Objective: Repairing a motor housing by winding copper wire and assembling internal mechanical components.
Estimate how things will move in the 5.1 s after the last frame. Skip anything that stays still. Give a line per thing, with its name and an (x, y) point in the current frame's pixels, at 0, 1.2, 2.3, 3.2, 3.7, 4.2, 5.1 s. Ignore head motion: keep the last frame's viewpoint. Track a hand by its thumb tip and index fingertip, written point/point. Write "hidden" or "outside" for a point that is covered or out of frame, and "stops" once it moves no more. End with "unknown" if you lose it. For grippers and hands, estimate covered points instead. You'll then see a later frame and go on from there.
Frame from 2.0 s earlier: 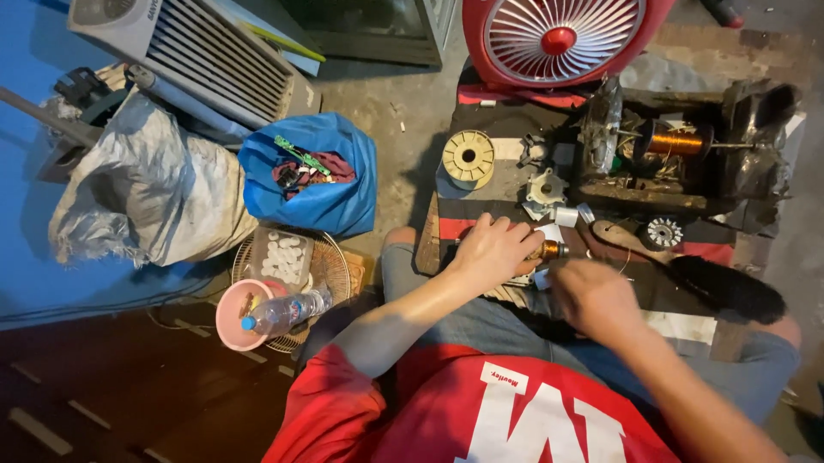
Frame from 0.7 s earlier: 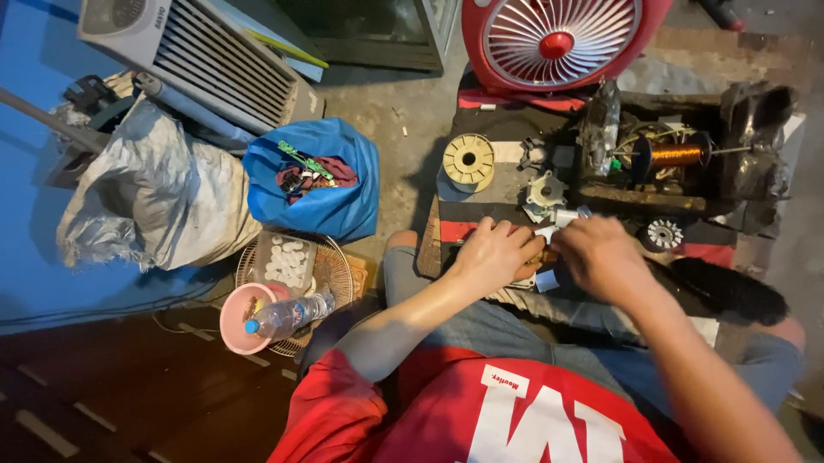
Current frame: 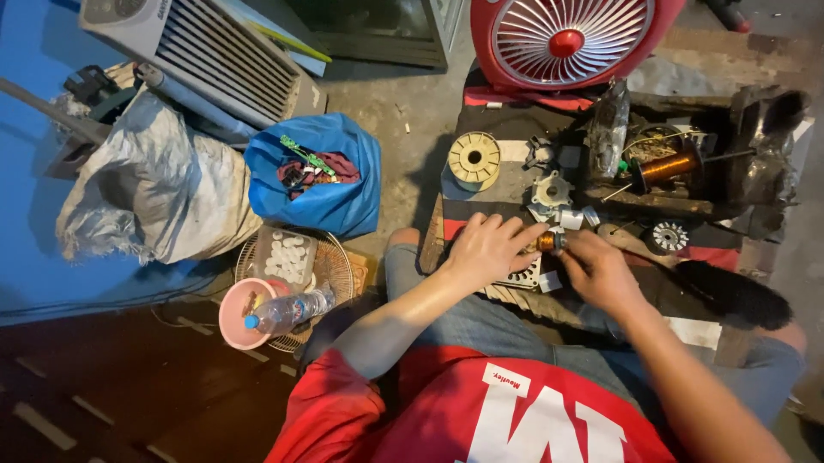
motor armature with copper windings: (543, 242) (546, 242) (538, 236) (520, 254) (524, 243) (535, 254) (545, 256)
left hand: (541, 252)/(543, 221) (540, 250)/(544, 223) (538, 249)/(538, 220) (519, 274)/(527, 239) (528, 261)/(527, 231) (524, 269)/(532, 235) (551, 276)/(546, 232)
right hand: (557, 257)/(556, 249) (559, 258)/(557, 252) (548, 270)/(550, 258) (576, 250)/(573, 273) (559, 274)/(582, 297) (554, 317)/(550, 299) (560, 235)/(558, 231)

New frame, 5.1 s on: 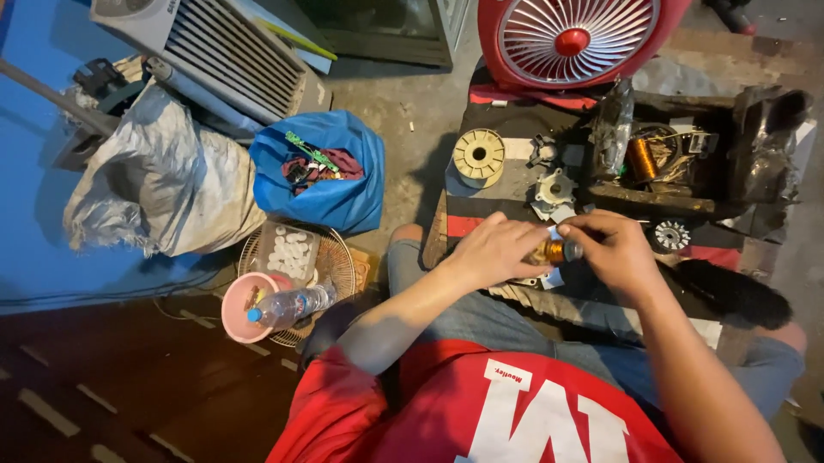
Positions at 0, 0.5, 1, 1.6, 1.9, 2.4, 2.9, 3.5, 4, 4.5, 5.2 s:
motor armature with copper windings: (547, 253) (565, 248) (568, 259) (566, 263) stops
blue spool of copper wire: (641, 158) (641, 158) (641, 158) (641, 158) (633, 163) (678, 196) (616, 259) (621, 268) (645, 251) (670, 234) (608, 238)
left hand: (553, 274)/(549, 230) (564, 273)/(554, 230) (558, 269)/(559, 237) (573, 281)/(542, 258) (575, 278)/(554, 253) (574, 282)/(556, 253) stops
right hand: (563, 233)/(561, 229) (577, 276)/(578, 268) (590, 293)/(576, 265) (587, 275)/(579, 259) (641, 171)/(656, 140) (666, 209)/(692, 173) (610, 278)/(622, 243) (613, 296)/(630, 260) (624, 266)/(659, 236) (663, 247)/(711, 218) (599, 252)/(636, 232)

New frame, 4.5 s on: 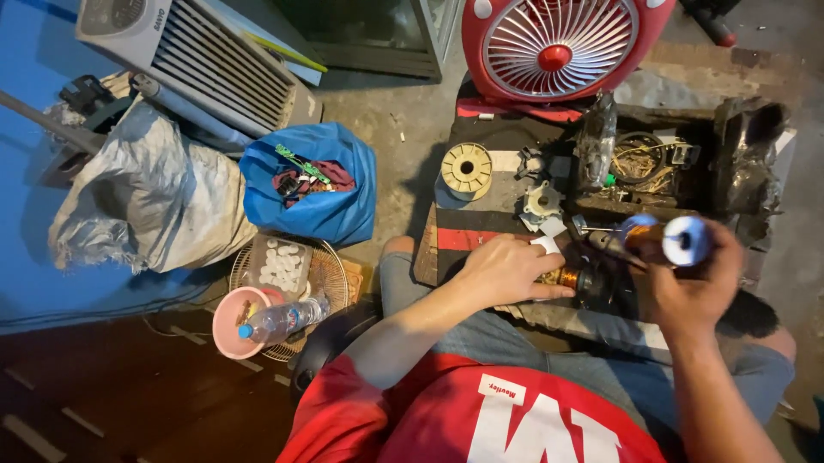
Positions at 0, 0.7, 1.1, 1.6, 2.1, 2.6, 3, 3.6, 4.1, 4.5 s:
motor armature with copper windings: (561, 277) (559, 274) (558, 274) (564, 270) (559, 270) (562, 268) (566, 270) (560, 270) (536, 257) (521, 234)
blue spool of copper wire: (662, 240) (600, 244) (608, 252) (610, 254) (613, 256) stops
left hand: (566, 292)/(548, 263) (564, 289)/(546, 261) (565, 287)/(544, 261) (562, 285)/(550, 256) (566, 288)/(545, 258) (566, 285)/(549, 253) (557, 285)/(554, 257) (567, 285)/(546, 259) (547, 279)/(543, 248) (533, 245)/(529, 228)
right hand: (655, 252)/(701, 224) (592, 257)/(628, 237) (607, 267)/(622, 244) (587, 289)/(608, 248) (582, 251)/(582, 248) (584, 308)/(579, 287) (579, 299)/(575, 288) (577, 257)/(574, 252) (579, 280)/(583, 270) (583, 286)/(586, 273)

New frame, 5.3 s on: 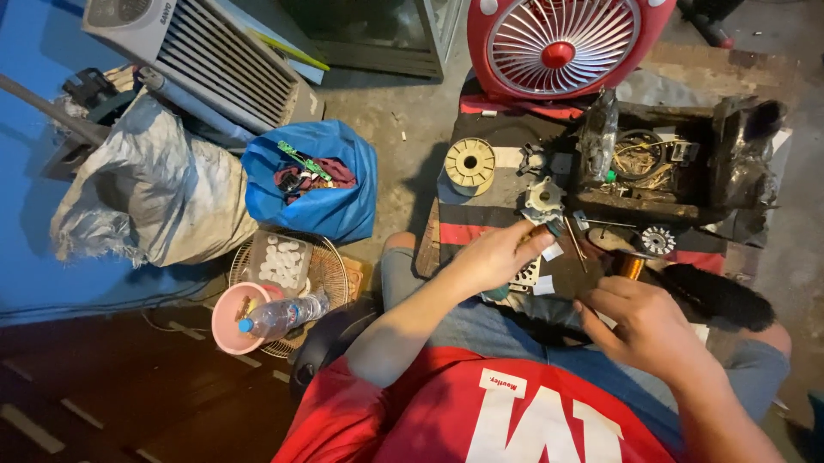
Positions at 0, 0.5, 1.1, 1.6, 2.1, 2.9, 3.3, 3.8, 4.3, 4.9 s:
motor armature with copper windings: (533, 238) (562, 280) (535, 235) (518, 235) (525, 244) (535, 272) (536, 245) (547, 251) (535, 251) (543, 250)
blue spool of copper wire: (631, 268) (631, 268) (631, 268) (644, 269) (658, 256) (646, 166) stops
left hand: (546, 240)/(533, 241) (548, 298)/(544, 270) (538, 264)/(539, 216) (522, 259)/(522, 221) (523, 271)/(525, 231) (529, 295)/(537, 255) (526, 268)/(532, 233) (524, 269)/(543, 239) (522, 269)/(537, 238) (541, 270)/(538, 232)
right hand: (585, 311)/(588, 311) (583, 256)/(584, 256) (553, 261)/(549, 263) (562, 273)/(583, 247) (654, 275)/(699, 252) (609, 243)/(610, 198) (558, 272)/(559, 255) (566, 282)/(567, 265) (558, 283)/(557, 264) (558, 281)/(569, 270)

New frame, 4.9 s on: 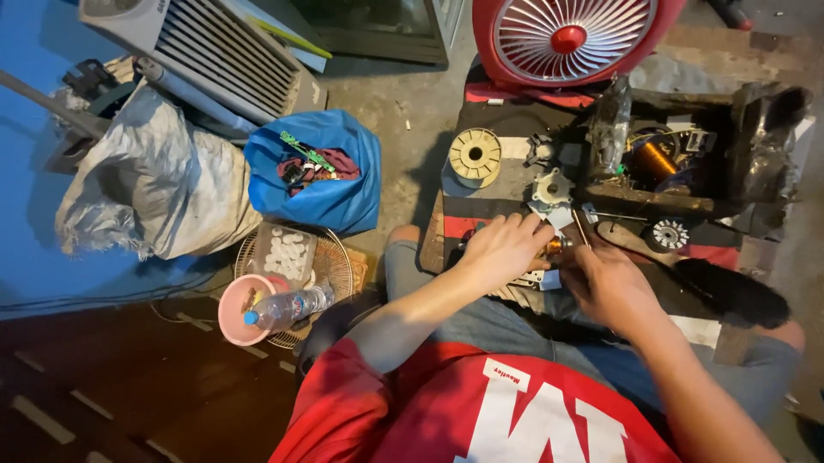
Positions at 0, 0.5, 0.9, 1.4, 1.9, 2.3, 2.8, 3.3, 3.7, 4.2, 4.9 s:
left hand: (546, 267)/(544, 229) (544, 277)/(536, 234) (531, 255)/(530, 242) (536, 275)/(531, 235) (534, 264)/(526, 227) (534, 259)/(526, 223) (535, 267)/(534, 232) (539, 265)/(533, 227) (537, 265)/(531, 226) (537, 263)/(533, 229) (535, 262)/(527, 224)
right hand: (563, 279)/(575, 268) (561, 285)/(555, 266) (563, 251)/(562, 247) (558, 234)/(573, 227) (559, 254)/(557, 257) (562, 273)/(563, 261) (566, 245)/(562, 241) (561, 266)/(560, 261) (555, 291)/(548, 269) (568, 296)/(560, 280) (556, 303)/(551, 283)

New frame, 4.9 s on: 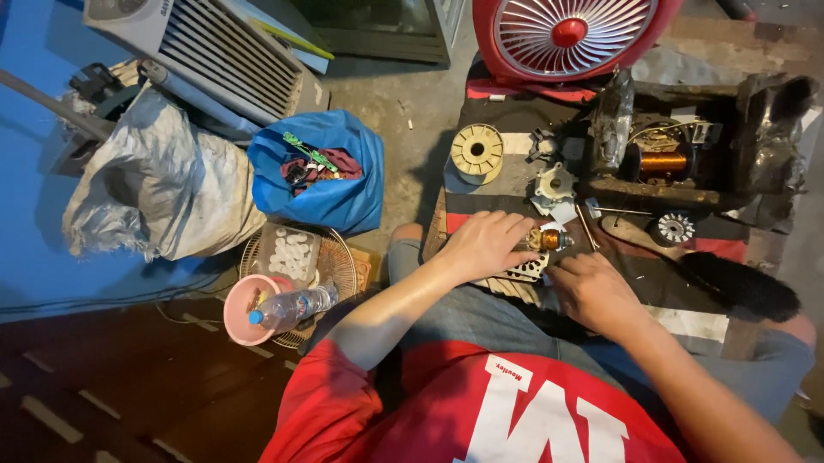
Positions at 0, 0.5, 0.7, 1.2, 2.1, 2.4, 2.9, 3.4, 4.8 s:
right hand: (560, 300)/(556, 280) (567, 249)/(564, 241) (566, 239)/(561, 232) (555, 291)/(551, 273) (553, 266)/(556, 270) (561, 303)/(557, 276) (564, 234)/(561, 228) (553, 275)/(552, 270) (563, 274)/(567, 270)

